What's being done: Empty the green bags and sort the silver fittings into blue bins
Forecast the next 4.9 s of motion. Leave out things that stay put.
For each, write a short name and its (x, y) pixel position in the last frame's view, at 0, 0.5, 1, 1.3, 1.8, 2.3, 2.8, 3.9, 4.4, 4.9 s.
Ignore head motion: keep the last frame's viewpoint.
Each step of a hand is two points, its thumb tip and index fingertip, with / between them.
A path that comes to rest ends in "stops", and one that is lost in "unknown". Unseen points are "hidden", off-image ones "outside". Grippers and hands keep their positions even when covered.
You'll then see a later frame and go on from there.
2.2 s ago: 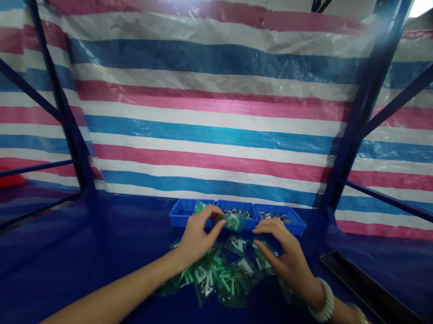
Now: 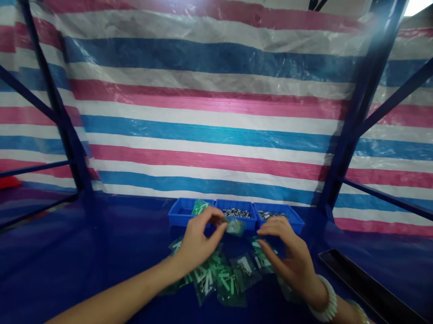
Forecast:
small green bag of fittings: (235, 227) (203, 208) (202, 208) (202, 208) (202, 208) (202, 208) hidden hidden hidden hidden
small green bag of fittings: (257, 244) (257, 244) (262, 244) (257, 237) (242, 245) (245, 246) (203, 204) (208, 211) (204, 210) (200, 208)
small green bag of fittings: (246, 268) (246, 268) (246, 268) (246, 268) (246, 268) (246, 268) (246, 268) (246, 268) (246, 265) (242, 242)
left hand: (222, 221)/(223, 221) (199, 208)/(199, 203) (212, 213)/(217, 208) (227, 231)/(228, 221) (235, 242)/(231, 240) (232, 249)/(238, 252) (199, 199)/(200, 193) (209, 218)/(213, 205) (215, 224)/(215, 203) (240, 244)/(234, 241)
right hand: (261, 241)/(258, 236) (261, 228)/(258, 226) (261, 243)/(267, 240) (261, 230)/(262, 218) (247, 251)/(249, 244) (258, 244)/(256, 247) (252, 238)/(249, 232) (255, 235)/(250, 232) (249, 272)/(244, 258) (246, 251)/(244, 237)

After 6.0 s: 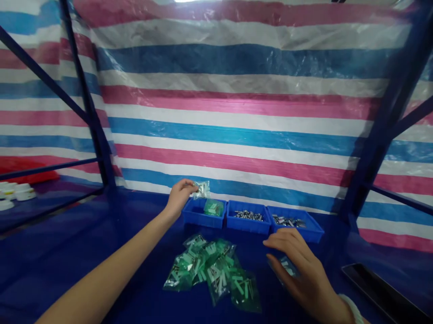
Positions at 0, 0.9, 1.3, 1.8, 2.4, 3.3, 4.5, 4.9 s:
small green bag of fittings: (200, 189) (201, 202) (201, 210) (201, 210) (201, 210) hidden hidden hidden
small green bag of fittings: (287, 266) (283, 270) (262, 251) (258, 250) (262, 249) hidden (198, 209) (198, 209)
small green bag of fittings: (316, 301) (316, 301) (316, 301) (316, 301) (316, 301) (316, 301) (261, 255) (268, 264)
left hand: (199, 188)/(197, 188) (196, 197)/(203, 191) (254, 249)/(249, 229) (252, 252)/(246, 250) (249, 252)/(254, 255) (194, 198)/(200, 189) (248, 252)/(252, 256) (253, 272)/(259, 281)
right hand: (272, 256)/(264, 246) (289, 280)/(278, 256) (262, 260)/(263, 243) (262, 256)/(266, 254) (279, 252)/(275, 251) (283, 253)/(276, 240) (269, 253)/(275, 259) (283, 255)/(278, 267)

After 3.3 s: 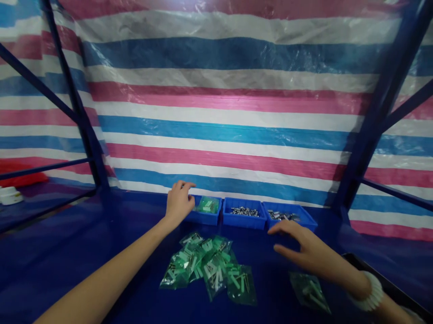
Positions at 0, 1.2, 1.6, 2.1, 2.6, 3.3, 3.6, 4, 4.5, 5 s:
small green bag of fittings: (310, 293) (256, 250) (262, 258) (185, 184) (194, 207) (194, 206) (194, 206) (194, 206) (194, 206) hidden
small green bag of fittings: (241, 284) (241, 284) (241, 284) (241, 284) (241, 284) (257, 244) (253, 243) (258, 249) (200, 183) (194, 204)
left hand: (190, 196)/(196, 187) (244, 247)/(248, 251) (249, 267)/(255, 275) (185, 179)/(186, 180) (188, 202)/(191, 199) (253, 248)/(244, 238) (244, 240)/(243, 237) (238, 255)/(247, 265) (193, 185)/(195, 186) (189, 199)/(189, 195)
right hand: (278, 246)/(271, 235) (265, 248)/(270, 253) (278, 249)/(273, 260) (263, 240)/(260, 234) (250, 266)/(246, 256) (257, 250)/(263, 243) (260, 247)/(260, 235) (277, 260)/(271, 269) (276, 230)/(275, 216) (269, 235)/(266, 229)

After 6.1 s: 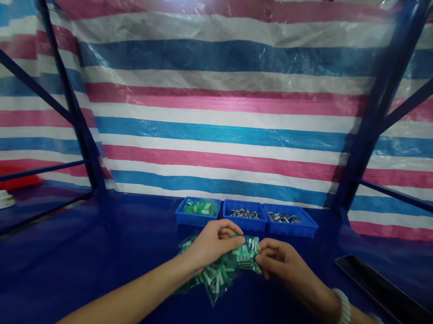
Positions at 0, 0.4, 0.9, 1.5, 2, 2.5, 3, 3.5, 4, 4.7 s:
small green bag of fittings: (246, 254) (254, 245) (258, 254) (193, 200) (190, 207) (190, 207) (190, 207) (190, 207) (190, 207) hidden
small green bag of fittings: hidden hidden hidden (220, 250) (221, 250) (230, 247) (249, 253) (254, 246) (261, 259) (187, 206)
left hand: (247, 243)/(244, 238) (237, 241)/(242, 251) (240, 263)/(246, 278) (188, 194)/(190, 192) (226, 242)/(222, 231) (229, 262)/(237, 239) (244, 249)/(248, 239) (246, 244)/(243, 239) (242, 275)/(253, 290) (183, 190)/(182, 188)
right hand: (253, 257)/(256, 260) (268, 251)/(271, 256) (284, 256)/(276, 265) (268, 240)/(267, 239) (264, 246)/(260, 243) (258, 251)/(254, 246) (254, 252)/(254, 250) (262, 250)/(264, 247) (286, 263)/(274, 269) (252, 257)/(249, 254)

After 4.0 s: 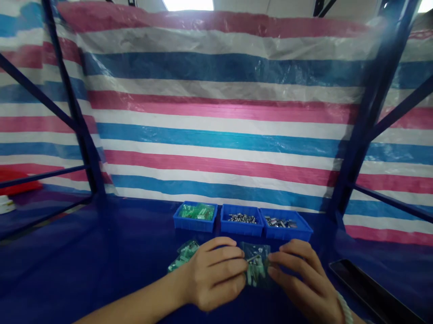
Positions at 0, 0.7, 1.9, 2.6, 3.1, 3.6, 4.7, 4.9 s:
small green bag of fittings: (255, 265) (186, 211) (190, 207) hidden hidden hidden hidden hidden
small green bag of fittings: (214, 290) (214, 290) (243, 272) (197, 218) (188, 209) stops
small green bag of fittings: (175, 282) (175, 282) (175, 282) (175, 282) (175, 282) (186, 270) (248, 259) (250, 263)
left hand: (238, 281)/(248, 295) (183, 196)/(182, 193) (238, 274)/(237, 270) (190, 218)/(188, 217) (185, 205)/(183, 202) (189, 280)/(190, 260) (233, 269)/(241, 278) (238, 271)/(244, 274)
right hand: (280, 269)/(268, 275) (249, 263)/(246, 260) (256, 272)/(257, 277) (266, 272)/(262, 259) (262, 262)/(259, 258) (258, 264)/(254, 263) (269, 267)/(260, 276) (267, 266)/(261, 268)

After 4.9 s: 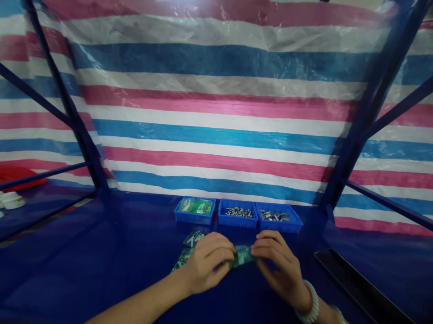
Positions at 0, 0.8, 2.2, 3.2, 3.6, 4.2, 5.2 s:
small green bag of fittings: (242, 256) (190, 206) (190, 206) (190, 206) (190, 206) (190, 206) hidden
small green bag of fittings: (221, 263) (221, 263) (234, 246) (237, 260) (192, 189) (198, 188) (207, 207)
left hand: (232, 261)/(237, 265) (188, 197)/(187, 190) (234, 243)/(226, 250) (235, 255)/(233, 256) (190, 184)/(191, 187) (200, 183)/(199, 180) (207, 199)/(209, 199)
right hand: (257, 257)/(251, 259) (253, 242)/(249, 238) (243, 267)/(237, 256) (245, 254)/(243, 252) (252, 242)/(249, 241) (249, 246)/(246, 245) (247, 247)/(245, 249)

